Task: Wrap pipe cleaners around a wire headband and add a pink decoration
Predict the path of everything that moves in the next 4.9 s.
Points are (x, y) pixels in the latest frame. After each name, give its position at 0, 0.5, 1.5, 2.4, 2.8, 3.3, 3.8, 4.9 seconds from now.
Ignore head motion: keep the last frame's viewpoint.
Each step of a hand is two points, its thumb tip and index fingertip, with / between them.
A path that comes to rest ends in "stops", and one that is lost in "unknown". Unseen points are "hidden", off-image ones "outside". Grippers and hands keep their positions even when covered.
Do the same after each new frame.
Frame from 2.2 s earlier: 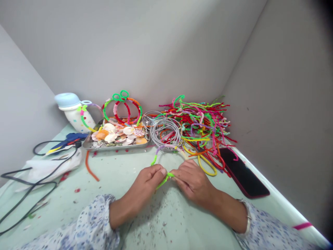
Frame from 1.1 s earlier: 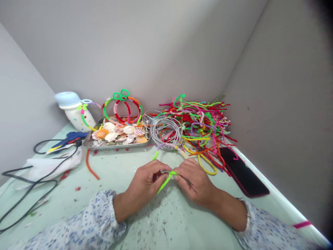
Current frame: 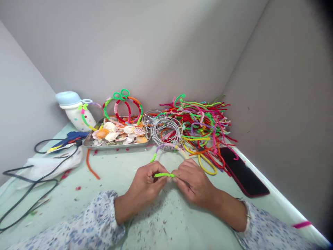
lime green pipe cleaner: (165, 175) (165, 173) (164, 169) (164, 171) (168, 167) (169, 166) (169, 167) (171, 175)
left hand: (170, 176)/(168, 181) (171, 176)/(169, 179) (169, 174)/(165, 181) (169, 176)/(164, 182) (170, 175)/(169, 175) (166, 176)/(171, 176) (167, 176)/(173, 172) (165, 174)/(170, 176)

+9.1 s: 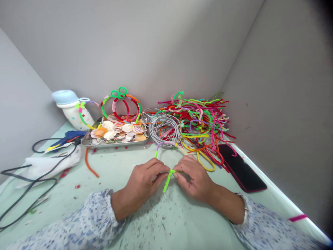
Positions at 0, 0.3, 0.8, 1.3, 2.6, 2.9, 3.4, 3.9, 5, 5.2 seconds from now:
lime green pipe cleaner: (169, 178) (170, 176) (168, 170) (169, 169) (167, 167) (167, 167) (169, 167) (170, 167) (170, 171) (171, 170)
left hand: (167, 173)/(171, 173) (167, 173)/(170, 174) (168, 174)/(165, 178) (169, 172)/(166, 176) (168, 170)/(165, 178) (167, 170)/(165, 177) (165, 173)/(169, 172) (166, 173)/(171, 170) (165, 171)/(168, 173) (165, 171)/(168, 172)

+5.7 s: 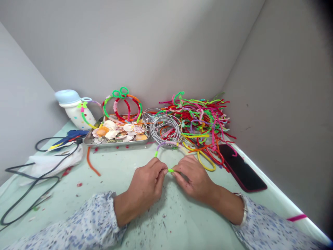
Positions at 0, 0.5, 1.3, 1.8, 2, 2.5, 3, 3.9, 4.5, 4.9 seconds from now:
left hand: (165, 171)/(168, 173) (165, 170)/(169, 173) (165, 169)/(168, 174) (166, 169)/(168, 176) (167, 169)/(170, 175) (166, 167)/(165, 178) (167, 167)/(166, 180) (166, 171)/(169, 171) (165, 170)/(168, 172) (168, 172)/(166, 174)

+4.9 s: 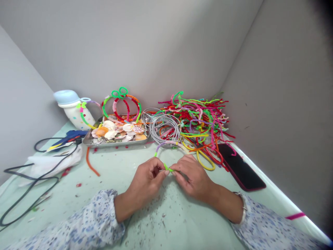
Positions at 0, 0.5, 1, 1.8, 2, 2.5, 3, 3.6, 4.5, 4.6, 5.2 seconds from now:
left hand: (168, 171)/(165, 174) (166, 168)/(164, 175) (167, 170)/(166, 177) (165, 171)/(168, 169) (165, 170)/(171, 169) (164, 171)/(172, 170) (163, 170)/(172, 168) (164, 169)/(171, 166) (165, 167)/(169, 170) stops

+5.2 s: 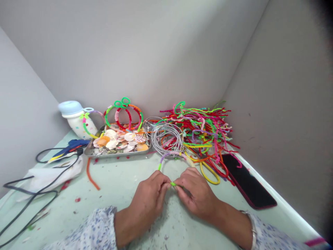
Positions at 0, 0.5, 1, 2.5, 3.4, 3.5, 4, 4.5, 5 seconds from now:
left hand: (168, 183)/(171, 188) (168, 182)/(170, 190) (168, 181)/(168, 192) (168, 185)/(172, 184) (169, 184)/(171, 187) (169, 185)/(170, 188) (169, 185)/(171, 187) (169, 183)/(166, 191) (170, 183)/(165, 192)

